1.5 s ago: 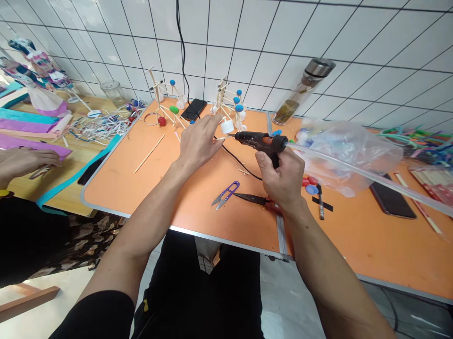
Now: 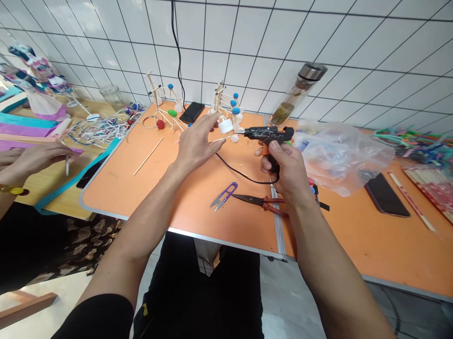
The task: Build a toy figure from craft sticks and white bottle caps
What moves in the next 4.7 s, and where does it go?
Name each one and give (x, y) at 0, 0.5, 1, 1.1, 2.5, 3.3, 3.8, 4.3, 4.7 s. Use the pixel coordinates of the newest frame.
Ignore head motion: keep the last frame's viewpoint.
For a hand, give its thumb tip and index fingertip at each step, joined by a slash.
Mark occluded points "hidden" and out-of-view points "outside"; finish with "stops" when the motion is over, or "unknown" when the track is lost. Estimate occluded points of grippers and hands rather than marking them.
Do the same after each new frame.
black hot glue gun: (269, 137) (278, 134) stops
craft stick frame with white bottle caps: (223, 130) (228, 137) (232, 140) stops
left hand: (222, 138)/(225, 118) (224, 143)/(230, 123) (222, 147)/(231, 128) stops

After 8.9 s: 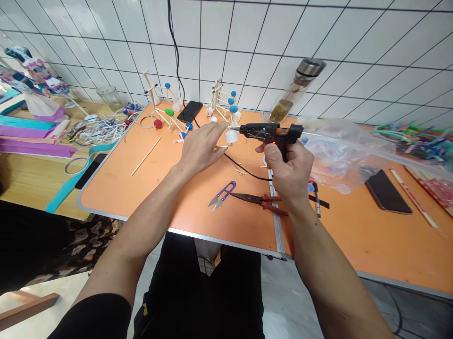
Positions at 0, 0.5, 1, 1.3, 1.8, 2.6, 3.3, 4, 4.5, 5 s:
black hot glue gun: (272, 134) (269, 135) (267, 138) (267, 138) (267, 138) (271, 136) (278, 131) (280, 130) (286, 128) (285, 129)
craft stick frame with white bottle caps: (229, 138) (229, 138) (229, 139) (228, 139) (229, 138) (229, 138) (220, 129) (224, 131) (220, 127) (212, 139)
left hand: (220, 145)/(228, 126) (218, 146)/(228, 126) (218, 145)/(228, 126) (219, 145)/(228, 126) (219, 146)/(229, 126) (220, 146)/(229, 126) (220, 138)/(223, 119) (226, 140)/(226, 120) (235, 140)/(222, 121) (219, 117)/(222, 124)
right hand: (267, 143)/(262, 147) (263, 145)/(259, 147) (261, 149)/(257, 146) (259, 148)/(258, 149) (261, 148)/(259, 148) (264, 146)/(261, 146) (273, 139)/(267, 146) (277, 137)/(270, 146) (284, 134)/(272, 145) (281, 137)/(271, 146)

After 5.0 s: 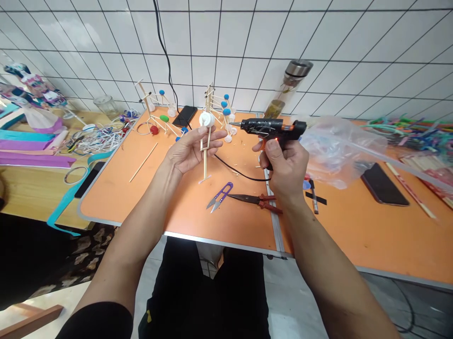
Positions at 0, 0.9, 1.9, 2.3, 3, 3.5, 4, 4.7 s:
black hot glue gun: (273, 130) (287, 126) (263, 142) (268, 138) (245, 154) (257, 152) stops
craft stick frame with white bottle caps: (205, 143) (199, 148) (207, 151) (206, 151) (204, 146) (210, 149) (218, 156) (220, 159)
left hand: (210, 121)/(215, 128) (189, 116)/(212, 126) (202, 120)/(221, 133) (201, 119)/(220, 130) (195, 115)/(214, 121) (204, 125)/(218, 127) (213, 123)/(232, 130) (216, 135)/(231, 134)
right hand: (270, 138)/(262, 146) (276, 136)/(265, 143) (252, 152)/(249, 148) (257, 147)/(254, 149) (243, 158)/(248, 166) (235, 153)/(233, 157) (225, 156)/(221, 158) (226, 156)/(226, 162)

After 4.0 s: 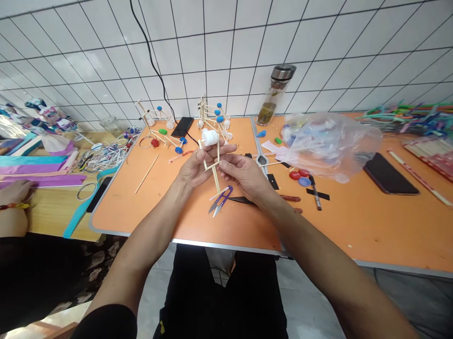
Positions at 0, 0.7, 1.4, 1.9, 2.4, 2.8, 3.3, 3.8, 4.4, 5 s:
left hand: (205, 134)/(224, 137) (208, 144)/(224, 141) (206, 138)/(222, 139) (206, 146)/(222, 144) (206, 142)/(221, 141) (206, 143)/(220, 143) (206, 143)/(220, 140) (203, 136)/(221, 139) (206, 148)/(221, 139) (207, 139)/(222, 138)

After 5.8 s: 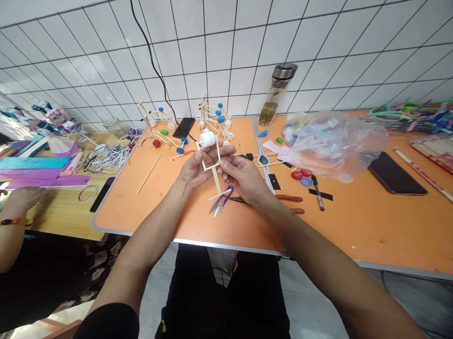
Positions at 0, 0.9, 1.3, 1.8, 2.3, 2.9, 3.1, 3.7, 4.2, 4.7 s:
craft stick frame with white bottle caps: (212, 164) (213, 165) (213, 165) (213, 164) (213, 164) (216, 162) (222, 157) (231, 151) stops
left hand: (201, 135)/(222, 135) (206, 138)/(224, 142) (203, 149)/(224, 146) (202, 151)/(226, 146) (202, 151)/(225, 145) (206, 150)/(225, 143) (210, 148)/(226, 142) (230, 150)/(224, 154) stops
right hand: (219, 161)/(221, 169) (218, 163)/(222, 169) (219, 163)/(222, 169) (219, 163)/(221, 169) (218, 163)/(221, 168) (220, 159)/(223, 165) (227, 153)/(230, 161) (235, 148)/(238, 154) stops

